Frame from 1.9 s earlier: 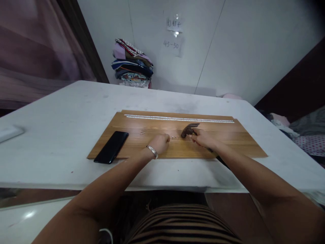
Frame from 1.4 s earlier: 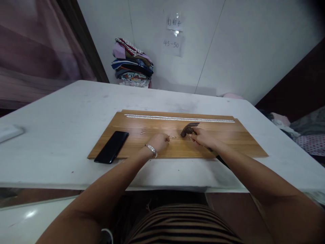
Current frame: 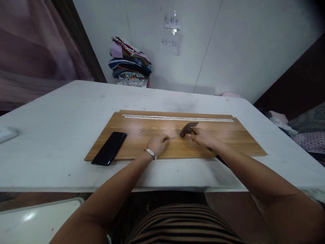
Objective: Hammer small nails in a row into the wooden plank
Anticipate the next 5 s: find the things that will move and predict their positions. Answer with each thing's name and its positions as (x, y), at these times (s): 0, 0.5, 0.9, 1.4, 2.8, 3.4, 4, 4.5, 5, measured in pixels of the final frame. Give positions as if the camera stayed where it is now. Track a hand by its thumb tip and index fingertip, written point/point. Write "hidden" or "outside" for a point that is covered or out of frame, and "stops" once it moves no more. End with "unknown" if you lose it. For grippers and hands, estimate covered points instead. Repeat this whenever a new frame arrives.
left hand: (168, 141)/(170, 140) (169, 141)/(169, 142) (168, 140)/(170, 141) (170, 141)/(171, 142) (170, 139)/(173, 138) (165, 136)/(166, 132) (163, 134)/(162, 132) (164, 135)/(165, 134) (163, 136)/(165, 136)

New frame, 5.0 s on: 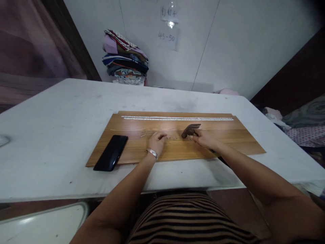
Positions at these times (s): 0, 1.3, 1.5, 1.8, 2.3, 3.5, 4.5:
left hand: (164, 137)/(167, 137) (164, 138)/(166, 133) (165, 139)/(167, 134) (165, 139)/(167, 135) (165, 139)/(168, 138) (166, 139)/(167, 140) (156, 136)/(159, 134)

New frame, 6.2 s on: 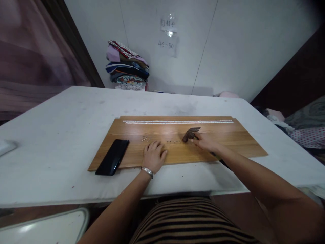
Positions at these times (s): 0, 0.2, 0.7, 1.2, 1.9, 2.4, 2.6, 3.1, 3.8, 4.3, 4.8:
claw hammer with black handle: (190, 134) (191, 132) (189, 133) (190, 133) (190, 134) (190, 133) (191, 134) (190, 133) (190, 134) (190, 134) (187, 117)
left hand: (165, 151)/(165, 146) (165, 150)/(164, 146) (165, 150)/(164, 147) (165, 152)/(165, 148) (166, 152)/(166, 148) (165, 151)/(165, 150) (165, 150)/(166, 149) (165, 150)/(165, 149) (165, 151)/(165, 149) (164, 150)/(165, 149) (191, 121)/(189, 122)
right hand: (191, 140)/(190, 140) (191, 139)/(189, 140) (191, 139)/(188, 138) (191, 139)/(188, 138) (191, 140)/(189, 140) (192, 139)/(190, 140) (192, 140)/(190, 140) (191, 140)/(190, 140) (191, 140)/(190, 140) (191, 140)/(189, 140) (183, 118)/(186, 123)

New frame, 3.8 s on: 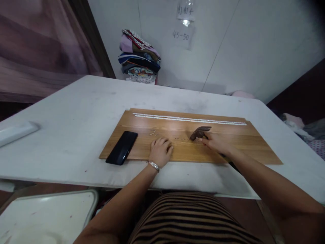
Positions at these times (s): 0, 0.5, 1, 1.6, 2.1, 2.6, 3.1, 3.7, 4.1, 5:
claw hammer with black handle: (199, 133) (198, 132) (199, 115) (186, 116) (190, 130) stops
left hand: (171, 147)/(172, 145) (171, 146)/(172, 145) (203, 120)/(199, 121) (187, 121)/(183, 126) (189, 135)/(185, 135) stops
right hand: (199, 139)/(198, 139) (199, 139)/(197, 139) (195, 116)/(197, 121) (218, 127)/(216, 125) (229, 133)/(229, 134) (229, 133)/(229, 134) (230, 133)/(230, 134) (229, 132)/(229, 134) (230, 132)/(229, 134) (232, 133)/(230, 134)

